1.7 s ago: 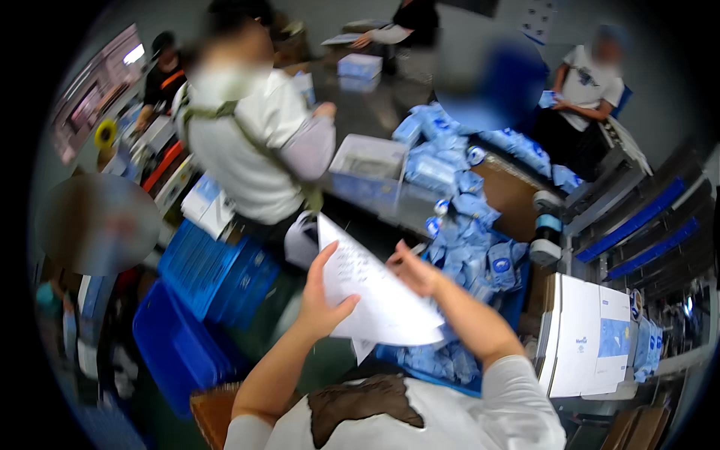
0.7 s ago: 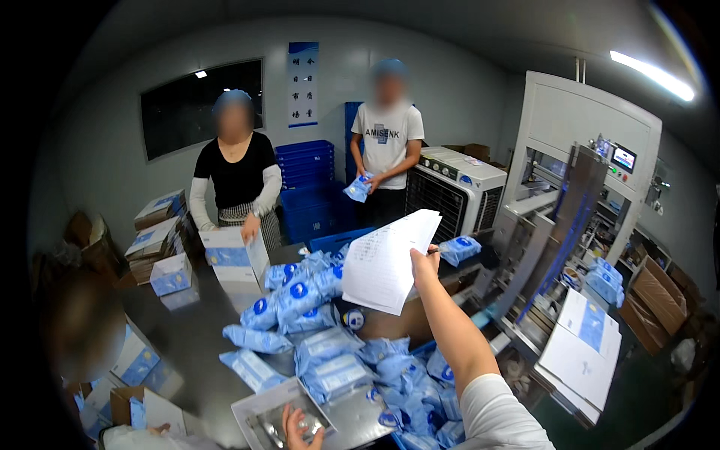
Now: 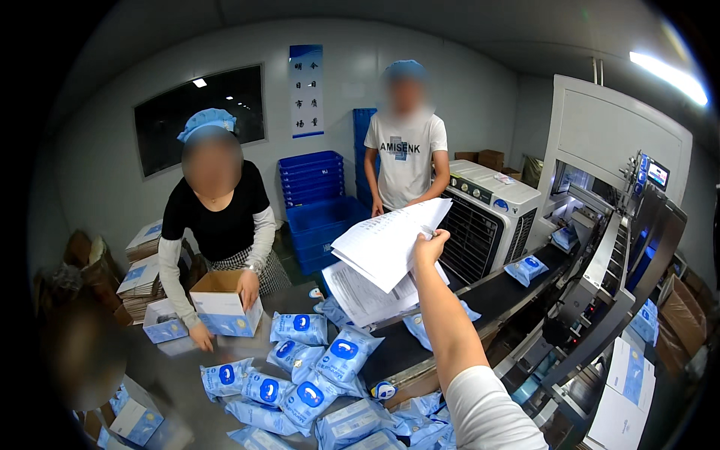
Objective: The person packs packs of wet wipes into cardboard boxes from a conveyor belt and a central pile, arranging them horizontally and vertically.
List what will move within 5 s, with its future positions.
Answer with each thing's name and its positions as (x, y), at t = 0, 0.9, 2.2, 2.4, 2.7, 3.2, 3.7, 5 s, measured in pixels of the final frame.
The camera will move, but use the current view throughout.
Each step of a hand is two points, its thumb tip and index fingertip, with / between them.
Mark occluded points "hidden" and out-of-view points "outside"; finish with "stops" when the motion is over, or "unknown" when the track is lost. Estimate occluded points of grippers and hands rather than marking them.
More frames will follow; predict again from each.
white paper sheets with pen: (386, 253) (415, 231) hidden hidden hidden hidden (435, 180) (435, 180)
white and blue cardboard box: (623, 396) (623, 396) (623, 396) (623, 396) (623, 396) (623, 396) (623, 396) (635, 407)
right hand: (420, 235)/(436, 233) (428, 241)/(439, 238) (392, 217)/(414, 199) (350, 271)/(354, 246) outside/(331, 448) outside outside (638, 440)/(642, 432)

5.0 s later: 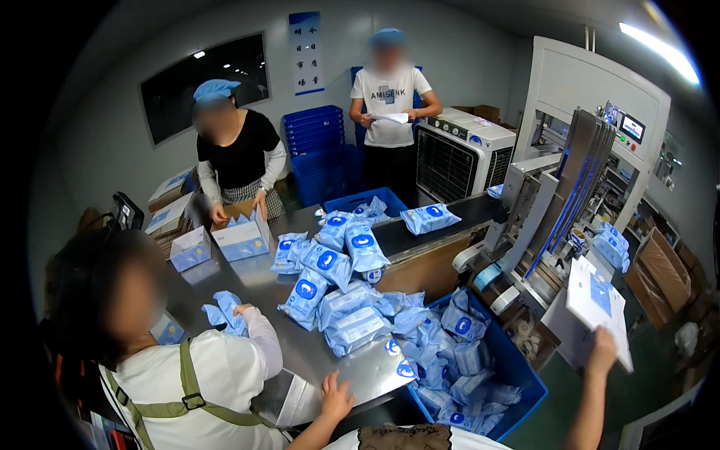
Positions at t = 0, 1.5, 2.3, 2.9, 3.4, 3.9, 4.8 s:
white and blue cardboard box: (594, 312) (359, 367) (352, 355) (352, 388) (331, 373) (333, 366) (330, 366)
blue wet wipes pack: hidden hidden hidden (351, 262) (342, 265) (309, 278) (351, 391)
blue wet wipes pack: hidden hidden hidden hidden (391, 228) (391, 228) (343, 245)
left hand: (353, 397)/(349, 382) (345, 363)/(306, 342) (318, 393)/(307, 371) (315, 374)/(298, 363) (294, 374)/(289, 366) (292, 360)/(286, 349) (333, 282)/(343, 267)
right hand: (599, 338)/(601, 330) (402, 395)/(382, 369) (397, 362)/(393, 357) (408, 417)/(398, 418) (333, 286)/(350, 252) (326, 281)/(312, 286) (363, 254)/(339, 227)

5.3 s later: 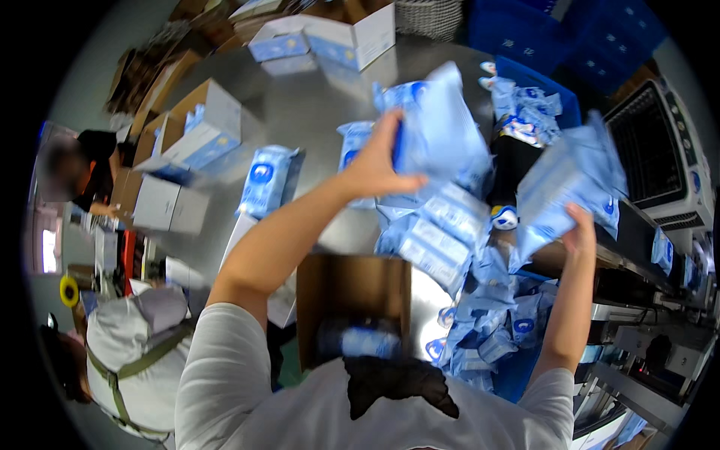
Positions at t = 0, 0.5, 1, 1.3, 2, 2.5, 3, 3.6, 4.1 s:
white and blue cardboard box: (353, 308) (353, 308) (353, 308) (353, 308) (356, 304) (369, 299) (358, 303) stops
blue wet wipes pack: (439, 133) (321, 310) (367, 317) (377, 309) (335, 317) stops
blue wet wipes pack: (568, 186) (431, 223) (392, 246) (350, 291) (326, 284) stops
clear round sticker: hidden hidden hidden hidden hidden hidden (295, 294) (312, 300) (333, 291)
left hand: (414, 183)/(415, 130) (330, 295)/(348, 291) (380, 329)/(407, 289) (379, 322)/(405, 283) (289, 269)/(285, 265) (283, 257)/(282, 256) (287, 297)/(292, 288) (296, 294)/(302, 291) (290, 294)/(294, 290)
right hand: (565, 210)/(565, 181) (493, 259)/(450, 198) (427, 300)/(397, 230) (394, 321)/(368, 261) (401, 277)/(393, 255) (411, 306)/(423, 280) (308, 297)/(305, 284) (325, 302)/(327, 293) (343, 295)/(345, 283)

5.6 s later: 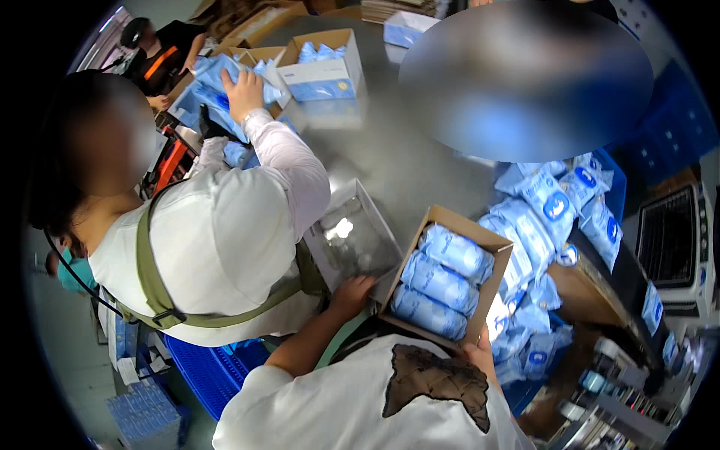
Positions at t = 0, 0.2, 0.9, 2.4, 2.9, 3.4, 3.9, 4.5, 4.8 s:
white and blue cardboard box: (447, 278) (446, 266) (333, 112) stops
white and blue cardboard box: hidden hidden hidden (495, 345) (497, 318) (468, 303) (493, 298) (473, 303) (476, 299)
blue wet wipes pack: hidden hidden hidden (575, 249) (575, 249) (575, 249) (575, 249) (558, 242) (555, 262)
left hand: (367, 289)/(375, 279) (366, 293)/(372, 282) (378, 280)/(378, 272) (475, 278)/(463, 248) (482, 293)/(474, 247) (441, 332)/(455, 278) (404, 282)/(421, 297) (454, 268)/(469, 244) (461, 262)/(470, 239)
right hand: (464, 345)/(477, 314) (478, 325)/(488, 295) (461, 214)/(457, 204) (539, 402)/(537, 395) (490, 373)/(509, 338) (510, 336)/(495, 329) (477, 369)/(477, 361) (556, 252)/(578, 227) (549, 274)/(571, 238)

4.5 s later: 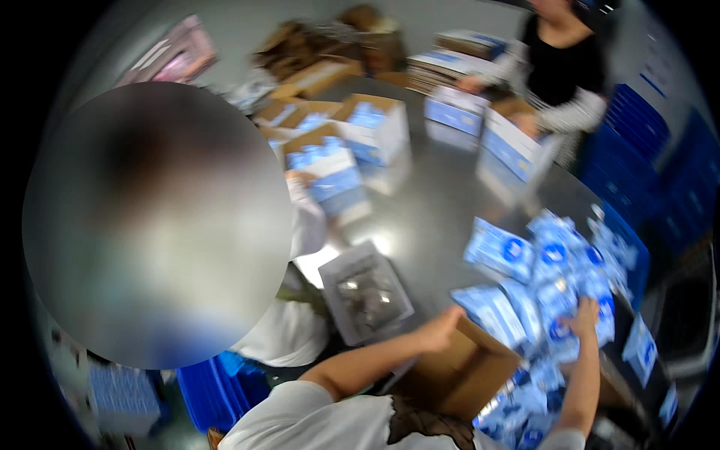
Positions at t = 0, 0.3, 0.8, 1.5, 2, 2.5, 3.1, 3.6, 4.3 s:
white and blue cardboard box: (456, 369) (459, 366) (454, 373) (467, 394) (467, 394) (467, 394) (467, 394) (465, 385) (464, 392)
blue wet wipes pack: (559, 315) (549, 335) (437, 411) stops
blue wet wipes pack: (491, 313) (491, 313) (491, 313) (492, 329) (478, 253) (458, 383) stops
blue wet wipes pack: hidden hidden (567, 321) (566, 309) (573, 317) (616, 406) (478, 361) stops
left hand: (446, 335)/(463, 313) (454, 330)/(465, 309) (441, 325)/(452, 309) (467, 331)/(507, 313) (469, 265)/(483, 250) (444, 401)/(492, 375) (452, 408)/(464, 384) (386, 317)/(382, 302) (399, 352)/(400, 342)
right hand: (558, 325)/(583, 299) (543, 347)/(570, 312) (445, 428)/(442, 393) (570, 310)/(588, 318) (562, 345)/(607, 314) (595, 421)/(616, 401) (485, 385)/(484, 358) (496, 406)/(525, 385) (451, 384)/(455, 368)

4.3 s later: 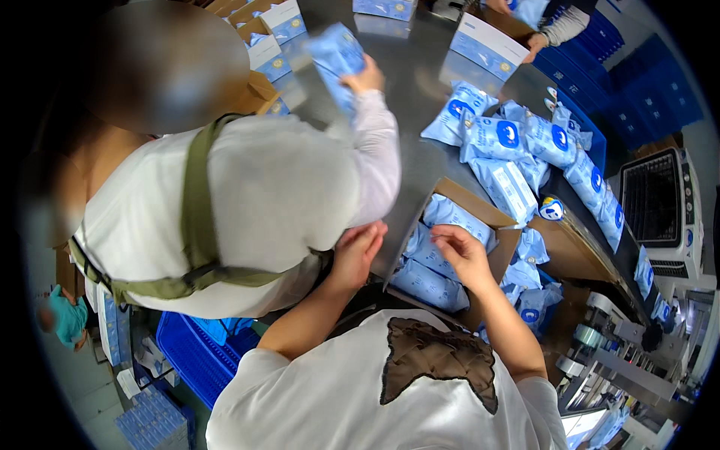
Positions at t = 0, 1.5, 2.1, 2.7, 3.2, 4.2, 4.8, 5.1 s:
small white box of clear stickers: (319, 190) (319, 190) (319, 190) (338, 205) (340, 202) (354, 211) stops
white and blue cardboard box: (452, 253) (451, 253) (453, 253) (452, 200) (279, 80) stops
white and blue cardboard box: hidden (574, 434) (574, 434) (574, 434) (574, 434) outside (527, 319) (512, 303)
left hand: (372, 229)/(369, 219) (344, 209)/(343, 207) (428, 266)/(438, 247) (338, 275)/(343, 270) (356, 262)/(355, 243) (463, 275)/(477, 267) (475, 192)/(460, 171) (488, 250)/(465, 188)
right hand: (436, 247)/(435, 229) (478, 294)/(488, 273) (476, 300)/(486, 285) (483, 247)/(478, 243) (445, 209)/(448, 188) outside (541, 356)/(540, 351) (511, 339)/(515, 323)

